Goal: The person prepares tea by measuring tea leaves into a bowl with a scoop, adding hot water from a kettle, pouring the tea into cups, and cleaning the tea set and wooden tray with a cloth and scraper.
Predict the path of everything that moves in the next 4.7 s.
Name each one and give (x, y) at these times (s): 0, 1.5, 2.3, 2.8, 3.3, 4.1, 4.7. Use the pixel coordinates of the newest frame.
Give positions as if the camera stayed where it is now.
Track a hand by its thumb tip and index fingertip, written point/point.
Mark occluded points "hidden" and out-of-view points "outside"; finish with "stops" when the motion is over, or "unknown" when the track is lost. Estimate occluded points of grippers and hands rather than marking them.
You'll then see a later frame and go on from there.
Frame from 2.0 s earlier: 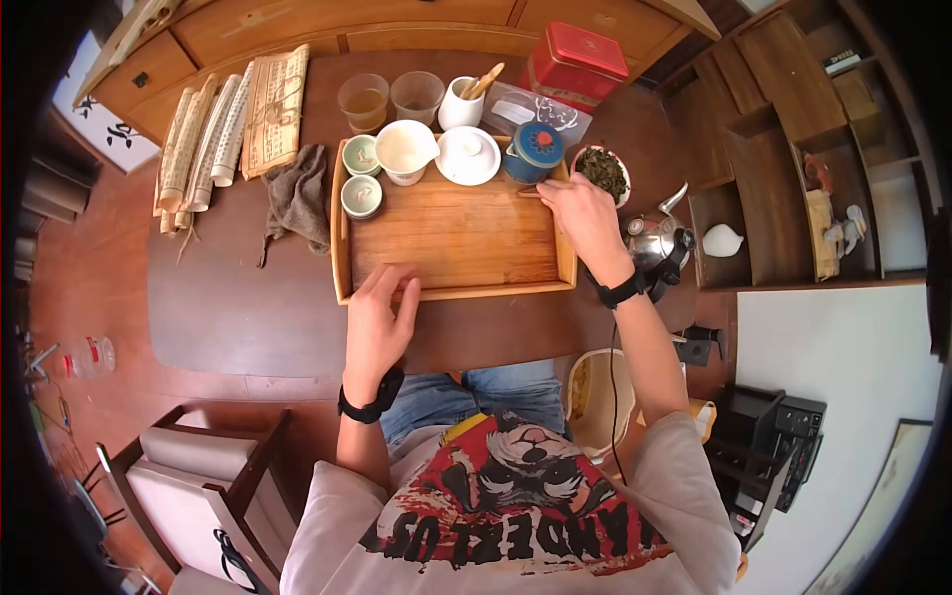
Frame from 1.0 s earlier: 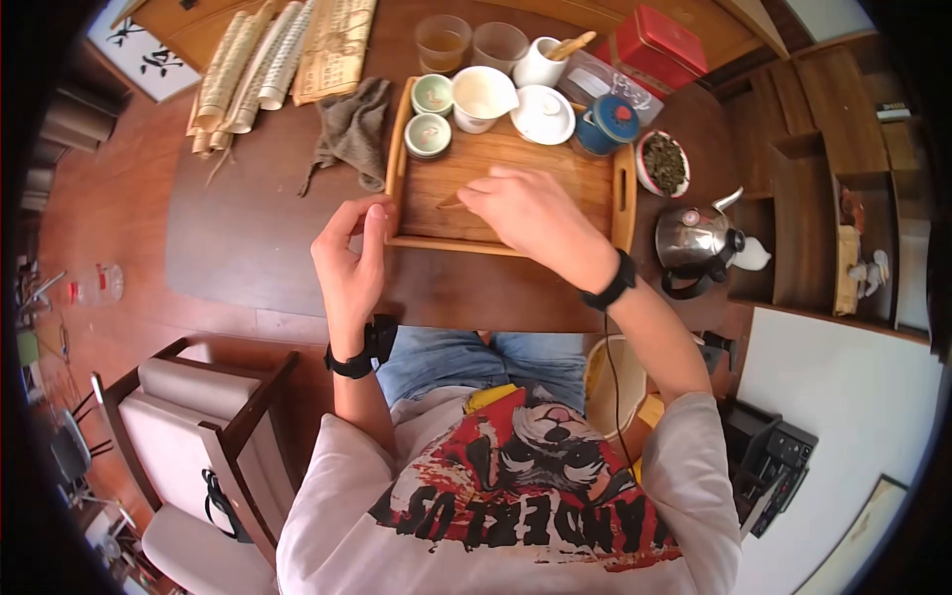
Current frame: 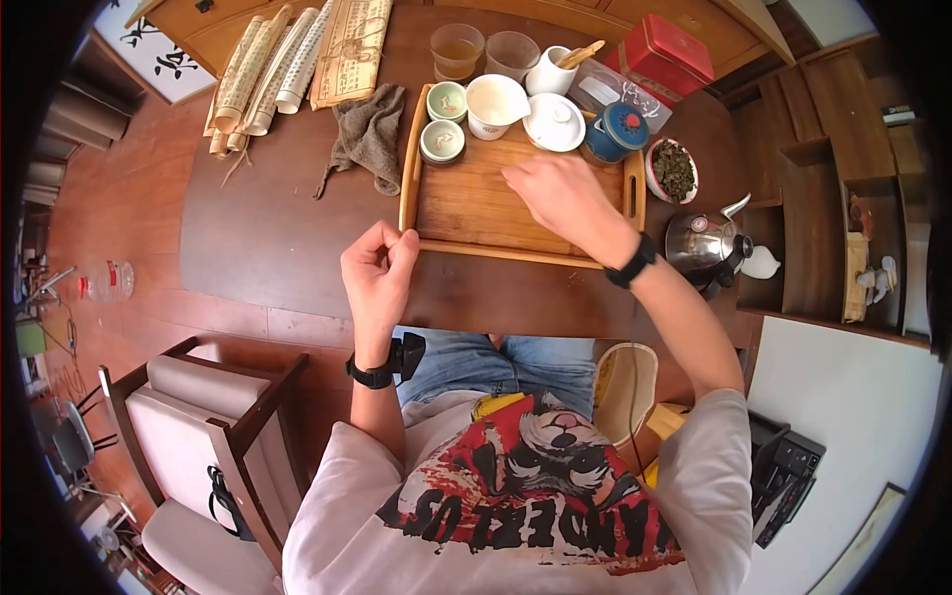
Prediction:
small wooden scraper: (507, 181) (577, 201) (610, 189) (603, 257) (597, 200) (551, 212) (512, 217)
left hand: (410, 229)/(408, 257) (452, 242)/(444, 273) (480, 257)/(470, 286) (472, 267)/(464, 294) (487, 285)/(477, 311) (566, 248)/(571, 238) (491, 223)/(489, 229)
right hand: (524, 193)/(514, 182) (596, 217)/(581, 204) (618, 198)/(617, 194) (624, 266)/(620, 259) (609, 212)/(604, 206) (572, 238)/(567, 219) (638, 246)/(641, 227)

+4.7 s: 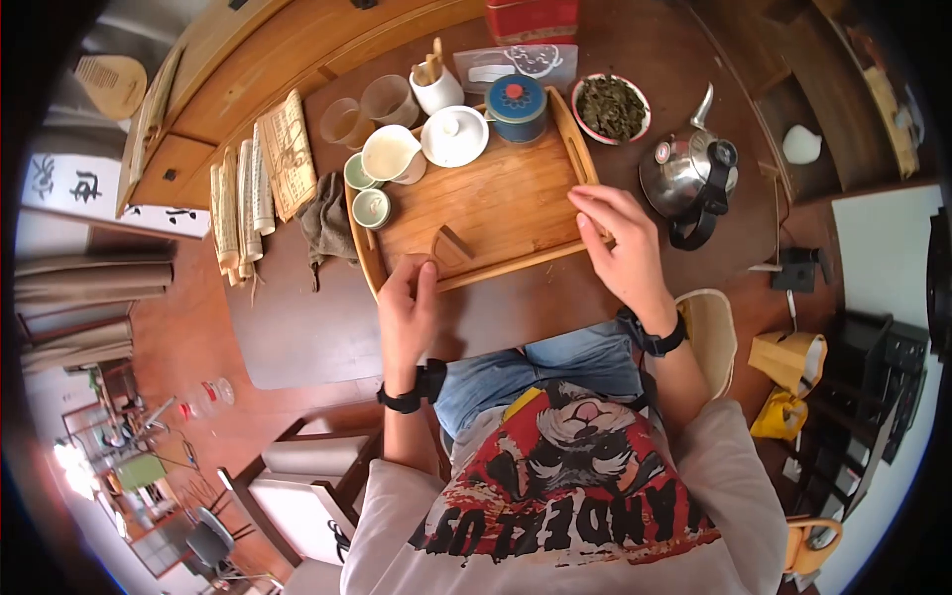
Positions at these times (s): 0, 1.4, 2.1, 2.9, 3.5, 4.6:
small wooden scraper: (449, 247) (538, 229) (579, 214) (619, 95) (636, 94) hidden
left hand: (429, 264)/(436, 267) (524, 227)/(514, 238) (572, 211)/(559, 228) (604, 106)/(595, 108) (613, 102)/(614, 91) (564, 184)/(561, 183)
right hand: (582, 218)/(574, 197) (609, 215)/(604, 190) (621, 215)/(617, 189) (653, 249)/(658, 210) (639, 254)/(638, 217) (631, 259)/(628, 223)

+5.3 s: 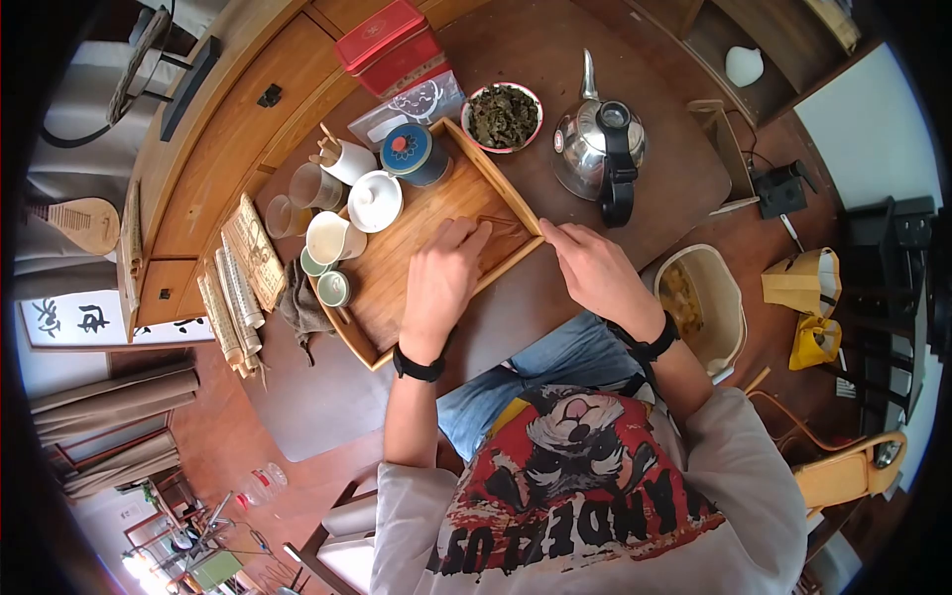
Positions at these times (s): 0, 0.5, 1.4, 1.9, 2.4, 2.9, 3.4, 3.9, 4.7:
small wooden scraper: (506, 228) (508, 210) (503, 218) (494, 235) (505, 237) (517, 238) (425, 277) (450, 279) (507, 231)
left hand: (472, 254)/(484, 229) (493, 237)/(497, 214) (501, 239)/(497, 226) (482, 252)/(482, 235) (469, 216)/(469, 211) (502, 267)/(509, 250) (409, 285)/(403, 272) (438, 299)/(429, 279) (493, 244)/(491, 232)

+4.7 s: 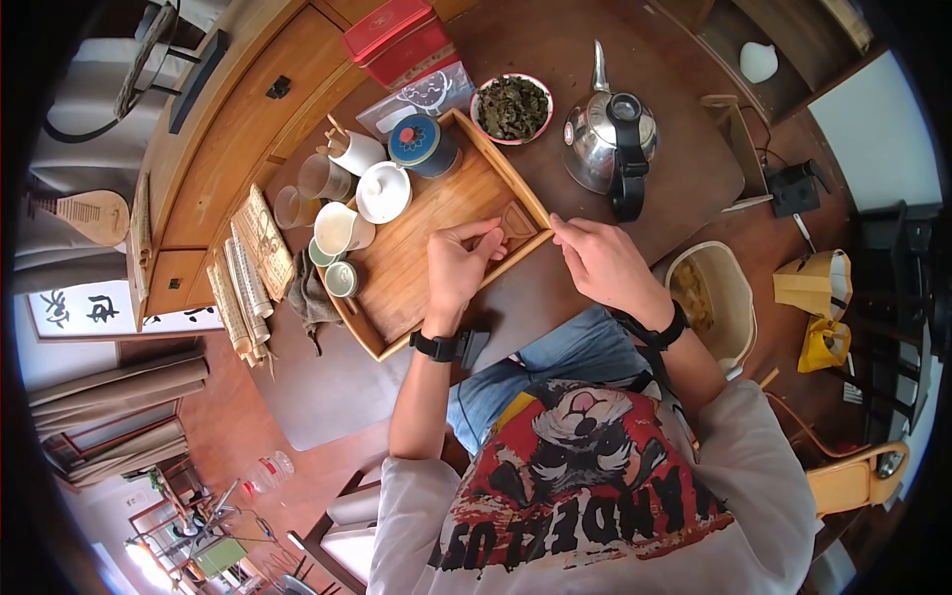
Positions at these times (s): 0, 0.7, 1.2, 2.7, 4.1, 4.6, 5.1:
small wooden scraper: (516, 223) (490, 95) (504, 87) (461, 239) (516, 227) (518, 218) (509, 229)
left hand: (502, 236)/(500, 224) (470, 124)/(460, 105) (478, 113)/(474, 94) (453, 249)/(446, 230) (494, 251)/(510, 233) (479, 241)/(505, 217) (462, 255)/(491, 233)
right hand: (567, 245)/(553, 217) (574, 259)/(557, 225) (576, 262)/(556, 221) (567, 252)/(552, 222) (562, 243)/(554, 223) stops

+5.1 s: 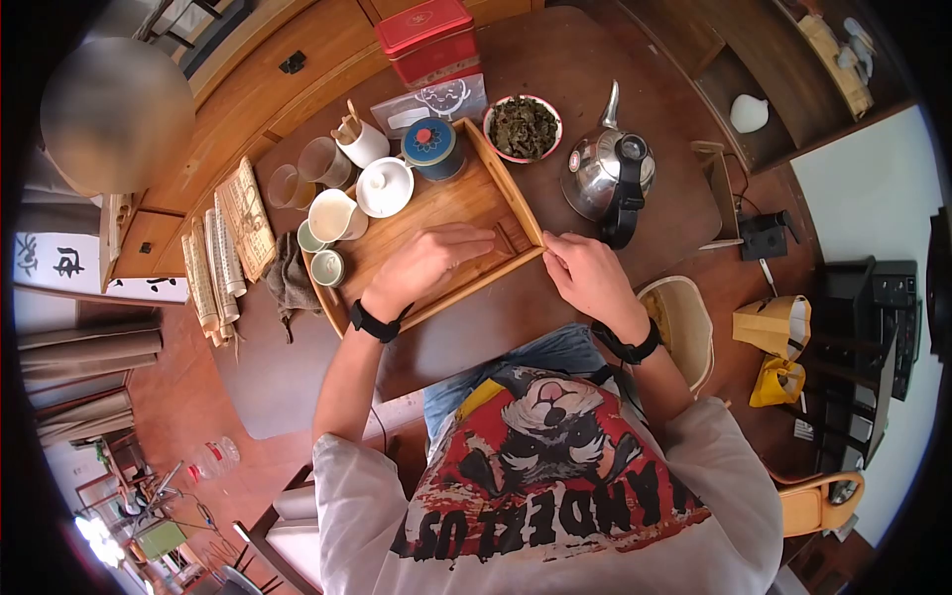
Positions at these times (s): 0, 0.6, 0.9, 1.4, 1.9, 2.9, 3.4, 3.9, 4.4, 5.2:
small wooden scraper: (504, 241) (498, 248) (482, 252) (456, 261) (391, 303) (505, 241) (515, 236) (500, 113) (521, 96) (462, 201)
left hand: (456, 259)/(487, 243) (460, 270)/(484, 252) (474, 242)/(480, 229) (443, 271)/(443, 252) (371, 311)/(372, 301) (487, 246)/(486, 241) (496, 240)/(495, 235) (478, 132)/(473, 116) (492, 116)/(492, 100) (473, 187)/(472, 175)

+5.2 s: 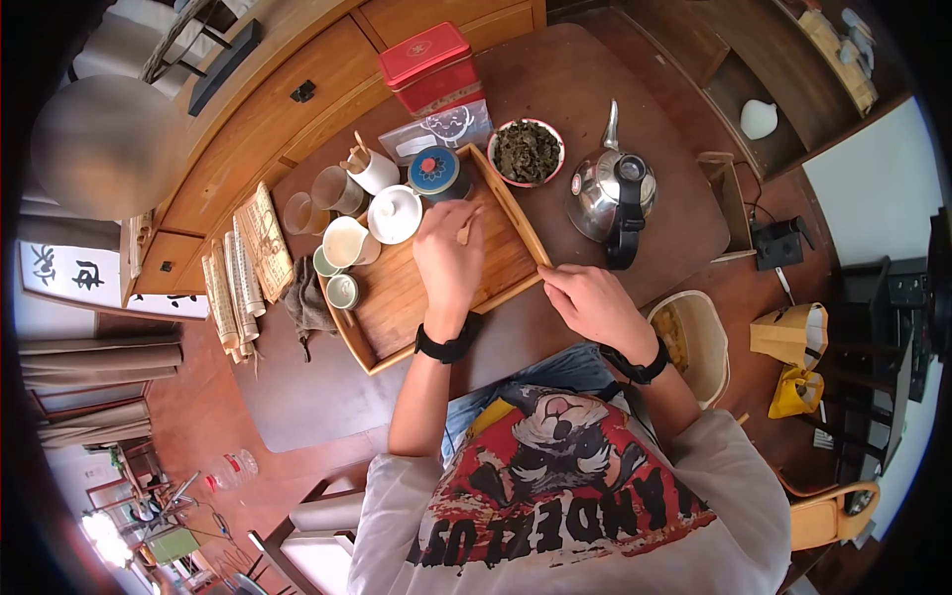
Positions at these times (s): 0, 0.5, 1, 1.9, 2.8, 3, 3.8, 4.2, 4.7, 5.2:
small wooden scraper: (467, 228) (524, 259) (524, 260) (441, 293) (474, 284) (486, 278) (515, 261) (520, 258) (515, 175) (514, 120)
left hand: (478, 213)/(476, 202) (505, 266)/(517, 254) (506, 275)/(515, 262) (420, 297)/(411, 289) (456, 285)/(454, 284) (467, 279)/(466, 278) (504, 259)/(501, 261) (506, 258)/(505, 260) (495, 191)/(492, 182) (493, 139)/(490, 124)

